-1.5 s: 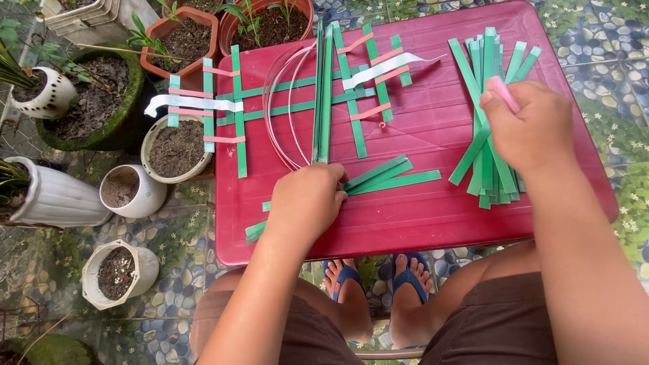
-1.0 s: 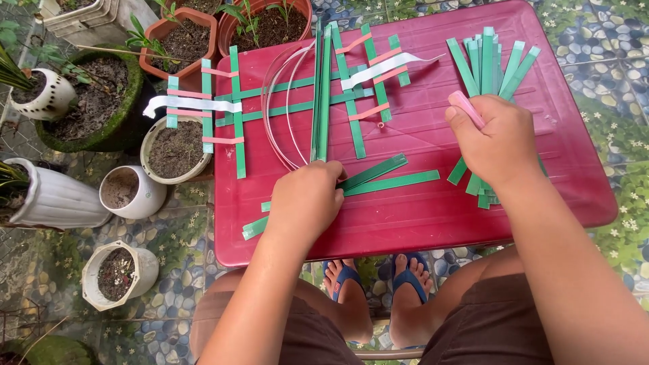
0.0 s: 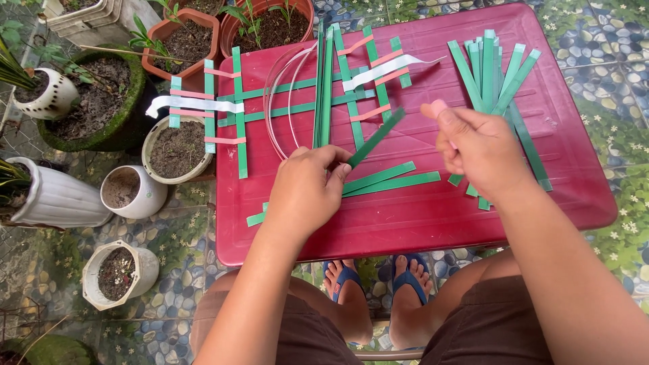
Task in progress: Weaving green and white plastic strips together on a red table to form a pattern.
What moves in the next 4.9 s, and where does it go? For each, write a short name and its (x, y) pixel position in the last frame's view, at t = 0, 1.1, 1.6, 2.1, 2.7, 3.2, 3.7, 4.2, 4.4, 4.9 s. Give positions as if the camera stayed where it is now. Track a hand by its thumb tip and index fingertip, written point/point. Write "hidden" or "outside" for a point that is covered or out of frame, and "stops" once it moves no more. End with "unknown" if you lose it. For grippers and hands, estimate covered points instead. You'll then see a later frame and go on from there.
small pink tool: (438, 108) (389, 144) (412, 127) (485, 97) (456, 108) (396, 143) (456, 107) (502, 88) (495, 90) (416, 124)
dark green plastic strip: (360, 154) (413, 133) (439, 120) (434, 128) (437, 125) (448, 123) (439, 123) (431, 129) (433, 126) (446, 119)
left hand: (344, 169)/(348, 162) (368, 171)/(371, 180) (375, 173)/(378, 179) (358, 167)/(360, 184) (358, 168)/(364, 174) (376, 170)/(382, 178) (363, 165)/(366, 179) (373, 183)/(359, 163) (365, 175)/(363, 162) (361, 176)/(366, 196)
right hand: (442, 104)/(430, 129) (388, 148)/(384, 172) (415, 119)/(407, 163) (493, 85)/(457, 98) (466, 95)/(436, 110) (393, 140)/(391, 174) (457, 97)/(430, 109) (508, 74)/(476, 83) (501, 76)/(462, 84) (421, 117)/(408, 151)

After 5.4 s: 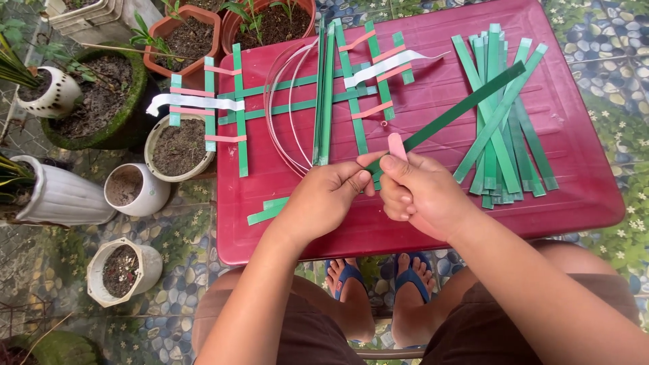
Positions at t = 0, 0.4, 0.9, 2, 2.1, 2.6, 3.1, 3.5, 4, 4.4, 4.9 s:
small pink tool: (396, 147) (408, 138) (394, 154) (459, 111) (430, 124) (455, 105) (513, 88) (487, 101) (389, 155) (386, 154) (473, 99)
dark green plastic strip: (446, 119) (439, 124) (447, 124) (439, 125) (445, 121) (439, 126) (421, 132) (384, 120) (273, 150) (440, 103) (434, 131)
left hand: (367, 174)/(368, 199) (366, 174)/(368, 197) (373, 176)/(371, 200) (360, 176)/(363, 200) (365, 177)/(368, 201) (361, 177)/(364, 201) (356, 163)/(358, 168) (305, 131)/(297, 126) (344, 137)/(364, 135) (380, 177)/(378, 195) (368, 175)/(365, 201)
right hand: (386, 152)/(368, 170) (408, 135)/(389, 139) (393, 144)/(370, 160) (462, 96)/(432, 110) (433, 109)/(420, 145) (461, 96)/(437, 111) (523, 67)/(496, 83) (495, 80)/(467, 91) (394, 148)/(379, 160) (392, 150)/(374, 147) (486, 85)/(454, 100)

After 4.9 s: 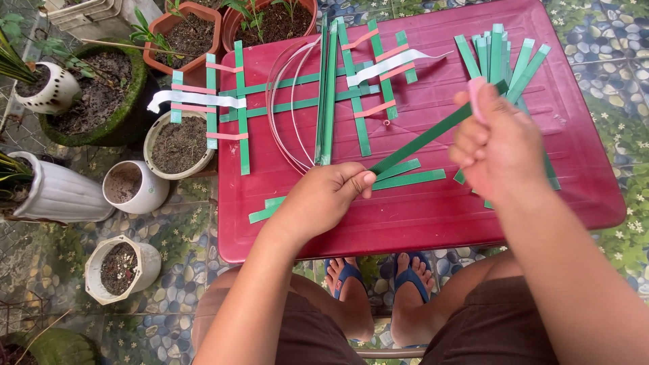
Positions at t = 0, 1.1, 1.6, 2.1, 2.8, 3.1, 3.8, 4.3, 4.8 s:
small pink tool: (477, 98) (447, 111) (409, 130) (381, 157) (482, 95) (495, 90) (389, 150) (437, 113) (445, 116)
dark green plastic strip: (438, 130) (436, 127) (445, 114) (455, 118) (440, 129) (430, 138) (442, 107) (435, 128) (434, 128)
left hand: (371, 173)/(368, 200) (378, 174)/(376, 199) (377, 171)/(375, 196) (380, 173)/(376, 198) (376, 176)/(367, 202) (384, 184)/(357, 193) (374, 175)/(376, 197) stops
right hand: (490, 84)/(457, 100) (453, 101)/(425, 118) (417, 122)/(397, 142) (380, 157)/(371, 173) (488, 81)/(458, 97) (503, 73)/(471, 90) (390, 149)/(368, 148) (441, 111)/(417, 124) (447, 108)/(419, 121)

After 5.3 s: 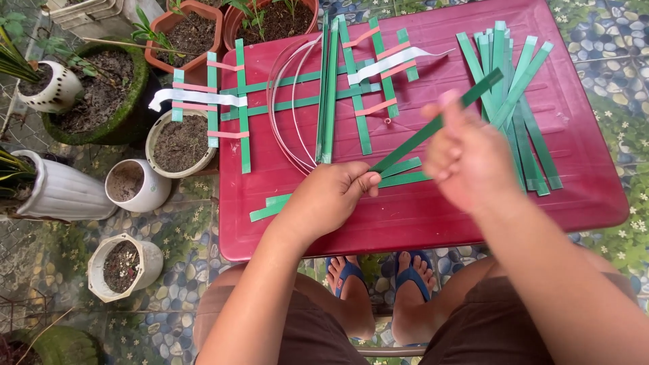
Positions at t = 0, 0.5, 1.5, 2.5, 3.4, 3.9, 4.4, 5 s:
small pink tool: (450, 104) (396, 140) (524, 80) (493, 106) (435, 115) (436, 125) (387, 148) (379, 154)
dark green plastic strip: (434, 126) (443, 115) (444, 123) (485, 104) (494, 106) stops
bright green plastic strip: (393, 169) (393, 169) (393, 169) (365, 178) (373, 150) (393, 154) (416, 139) (414, 142)
left hand: (375, 175)/(372, 198) (379, 174)/(375, 196) (368, 168)/(366, 184) (357, 188)/(349, 178) (355, 171)/(354, 167) (375, 171)/(377, 173) (380, 169)/(377, 183) (377, 167)/(372, 185)
right hand: (458, 97)/(425, 111) (400, 133)/(379, 150) (537, 60)/(500, 74) (473, 117)/(479, 118) (432, 119)/(418, 121) (437, 113)/(423, 130) (388, 140)/(399, 175) (379, 155)/(372, 178)

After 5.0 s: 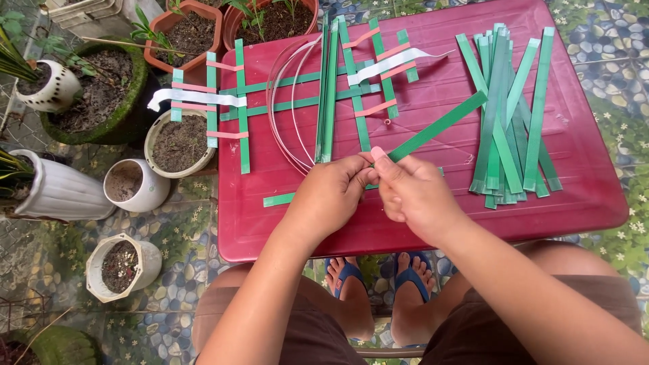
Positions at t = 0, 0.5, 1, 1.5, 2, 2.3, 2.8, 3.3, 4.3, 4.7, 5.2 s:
small pink tool: (378, 155) (407, 135) (428, 121) (391, 143) (452, 111) (469, 102) (443, 119) (389, 145) (404, 134) (457, 109) (399, 141)
bright green plastic strip: (414, 143) (426, 132) (414, 141) (429, 127) (421, 135) (417, 138) (432, 129) (447, 103) (434, 116) (440, 125) (446, 111)
left hand: (377, 168)/(371, 186) (375, 172)/(374, 188) (377, 172)/(377, 187) (376, 167)/(375, 179) (374, 170)/(373, 181) (378, 175)/(367, 179) (378, 183)/(363, 196) (380, 172)/(373, 197) (377, 180)/(376, 202) (380, 178)/(374, 205) (381, 175)/(377, 201)
right hand: (378, 156)/(371, 178) (410, 126)/(396, 162) (432, 113)/(428, 153) (397, 136)/(400, 164) (458, 97)/(455, 124) (473, 88)/(449, 102) (447, 106)/(412, 113) (389, 141)/(380, 157) (407, 129)/(380, 149) (462, 101)/(431, 108) (400, 133)/(408, 162)

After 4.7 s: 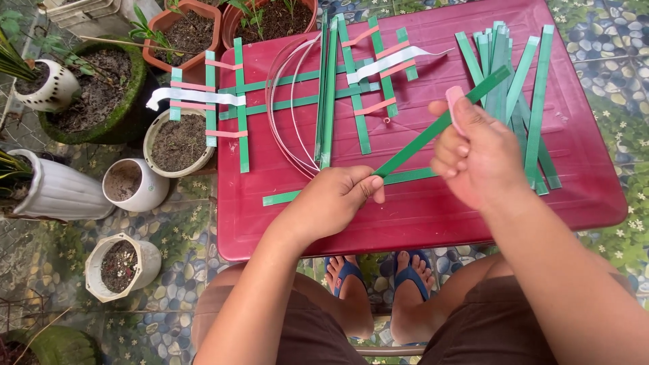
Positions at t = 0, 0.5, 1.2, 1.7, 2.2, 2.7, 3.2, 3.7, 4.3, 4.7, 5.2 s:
small pink tool: (456, 107) (398, 140) (474, 95) (486, 96) (473, 107) (385, 159) (398, 136) (390, 146) (400, 139) (481, 99) (395, 143)
bright green plastic strip: (440, 124) (445, 109) (443, 126) (388, 124) (296, 154) (443, 102) (452, 111) (455, 110) (448, 114) (443, 124) (449, 113)
left hand: (379, 177)/(374, 204) (381, 174)/(377, 200) (379, 179)/(372, 206) (348, 148)/(357, 174) (317, 134)/(346, 126) (393, 175)/(388, 196) (373, 173)/(375, 196) (371, 174)/(374, 198) (373, 175)/(374, 196) (373, 174)/(371, 200) (371, 171)/(373, 194)
right hand: (461, 99)/(430, 107) (399, 132)/(408, 160) (481, 84)/(452, 96) (501, 82)/(468, 92) (483, 98)/(454, 100) (388, 159)/(372, 157) (405, 129)/(403, 158) (393, 137)/(384, 173) (403, 128)/(393, 171) (488, 82)/(458, 93) (402, 135)/(405, 164)

